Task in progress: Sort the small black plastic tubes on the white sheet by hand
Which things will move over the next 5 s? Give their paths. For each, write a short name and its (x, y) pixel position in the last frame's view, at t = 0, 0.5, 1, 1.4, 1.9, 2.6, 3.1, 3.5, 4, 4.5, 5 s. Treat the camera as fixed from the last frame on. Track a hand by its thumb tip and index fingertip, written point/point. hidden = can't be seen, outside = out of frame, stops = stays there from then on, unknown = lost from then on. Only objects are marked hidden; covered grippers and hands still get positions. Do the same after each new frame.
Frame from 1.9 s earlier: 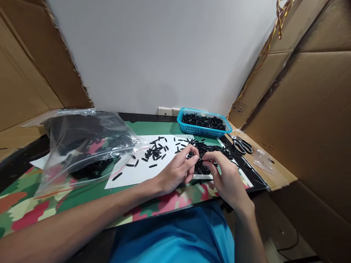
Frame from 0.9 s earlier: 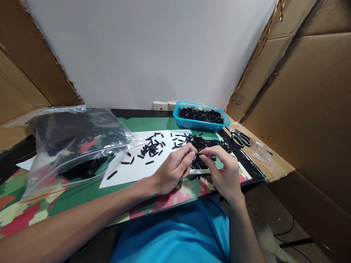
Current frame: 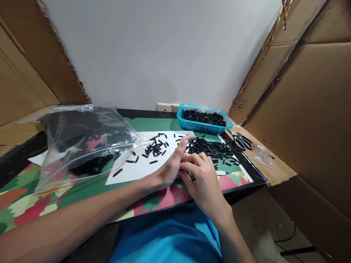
long flat pale stick tool: (220, 173) (220, 173) (220, 173) (220, 173) (220, 173) (220, 173) (220, 173) (206, 172) (206, 175) (263, 163) (245, 166)
left hand: (189, 140)/(197, 140) (199, 151)/(196, 163) (198, 150)/(190, 162) (197, 149)/(189, 162) (197, 148)/(191, 161) (203, 155)/(192, 166) (203, 160)/(193, 170) (198, 144)/(189, 157) (198, 142)/(188, 154) (202, 148)/(188, 161) (202, 151)/(187, 164)
right hand: (180, 169)/(175, 170) (203, 153)/(200, 154) (201, 153)/(199, 153) (202, 153)/(199, 155) (200, 155)/(196, 156) (210, 162)/(198, 165) (201, 164)/(201, 176) (208, 170)/(206, 169) (217, 172)/(208, 175) (245, 157)/(252, 160) (232, 159)/(238, 165)

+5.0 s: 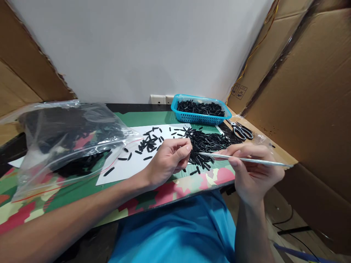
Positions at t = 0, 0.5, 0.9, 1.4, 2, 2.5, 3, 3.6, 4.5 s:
long flat pale stick tool: (245, 159) (244, 160) (245, 159) (242, 167) (227, 185) (217, 193) (245, 179) (234, 183) (218, 194)
left hand: (197, 146)/(181, 160) (198, 146)/(182, 160) (198, 146)/(182, 159) (198, 145)/(183, 159) (198, 146)/(183, 161) (197, 140)/(182, 155) (198, 141)/(185, 156) (195, 141)/(188, 154) (199, 146)/(189, 158)
right hand: (229, 153)/(236, 159) (227, 154)/(234, 160) (229, 154)/(235, 158) (216, 160)/(226, 163) (201, 163)/(204, 171) (198, 159)/(195, 169) (212, 154)/(221, 161) (201, 161)/(207, 163) (198, 160)/(195, 167)

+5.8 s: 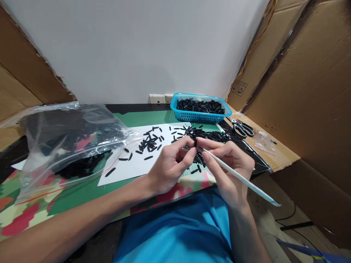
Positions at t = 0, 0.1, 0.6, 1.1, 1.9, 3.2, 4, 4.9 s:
long flat pale stick tool: (240, 177) (242, 174) (239, 173) (250, 179) (257, 186) (258, 208) (227, 172) (212, 181)
small black plastic tube: (196, 143) (195, 142) (195, 143) (195, 149) (193, 151) (191, 152) (186, 135) (186, 142)
left hand: (199, 150)/(193, 155) (197, 147)/(192, 153) (197, 151)/(194, 158) (190, 155)/(195, 158) (185, 164)/(193, 165) (180, 159)/(191, 158) (187, 140)/(184, 145) (191, 144)/(177, 149)
right hand: (203, 154)/(209, 159) (205, 152)/(211, 158) (203, 152)/(209, 157) (205, 158)/(213, 166) (205, 165)/(217, 169) (205, 174)/(212, 185) (210, 146)/(206, 148) (202, 144)/(198, 138)

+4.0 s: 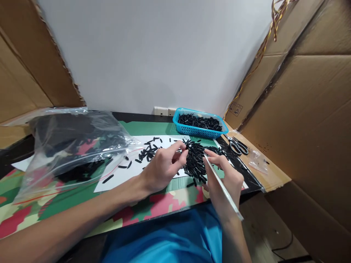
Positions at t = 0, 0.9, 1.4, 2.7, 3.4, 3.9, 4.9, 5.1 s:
long flat pale stick tool: (223, 187) (208, 195) (208, 195) hidden hidden (210, 189) (231, 178) (234, 183)
small black plastic tube: (187, 148) (187, 155) (186, 160) (180, 165) (194, 163) (192, 155) stops
left hand: (188, 153)/(185, 158) (191, 157)/(178, 160) (189, 163)/(184, 166) (181, 147)/(178, 144) (195, 159)/(187, 166) (196, 153)/(188, 161) (198, 161)/(188, 162) (198, 158)/(188, 162)
right hand: (208, 161)/(205, 162) (201, 158)/(198, 152) (191, 159)/(185, 161) (184, 166)/(180, 169) (198, 161)/(194, 167) (209, 173)/(197, 174) (212, 165)/(219, 169) (213, 168)/(223, 175)

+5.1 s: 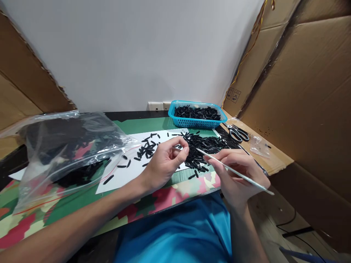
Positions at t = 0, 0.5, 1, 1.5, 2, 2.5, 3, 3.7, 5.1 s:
long flat pale stick tool: (234, 172) (227, 176) (226, 175) (221, 188) (215, 195) (235, 181) (233, 180) (233, 186) (239, 188)
right hand: (211, 160)/(221, 166) (204, 165)/(213, 169) (202, 165)/(211, 168) (198, 164)/(195, 168) (194, 160)/(192, 169) (200, 160)/(205, 163) (196, 163)/(203, 166) (194, 168)/(200, 168) (211, 157)/(216, 164)

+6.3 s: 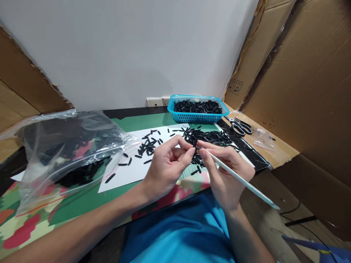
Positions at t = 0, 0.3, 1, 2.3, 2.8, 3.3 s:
long flat pale stick tool: (239, 178) (237, 182) (221, 195) (215, 173) stops
small black plastic tube: (196, 147) (194, 147) (193, 148) (197, 151) (198, 153) (201, 152)
left hand: (195, 150)/(188, 156) (195, 148)/(186, 154) (194, 155)/(186, 157) (198, 154)/(195, 157) (200, 155)/(197, 160) (200, 154)/(198, 156)
right hand: (202, 153)/(204, 154) (199, 154)/(201, 156) (196, 158)/(194, 162) (206, 146)/(202, 150) (205, 147)/(203, 140) (201, 154)/(204, 151)

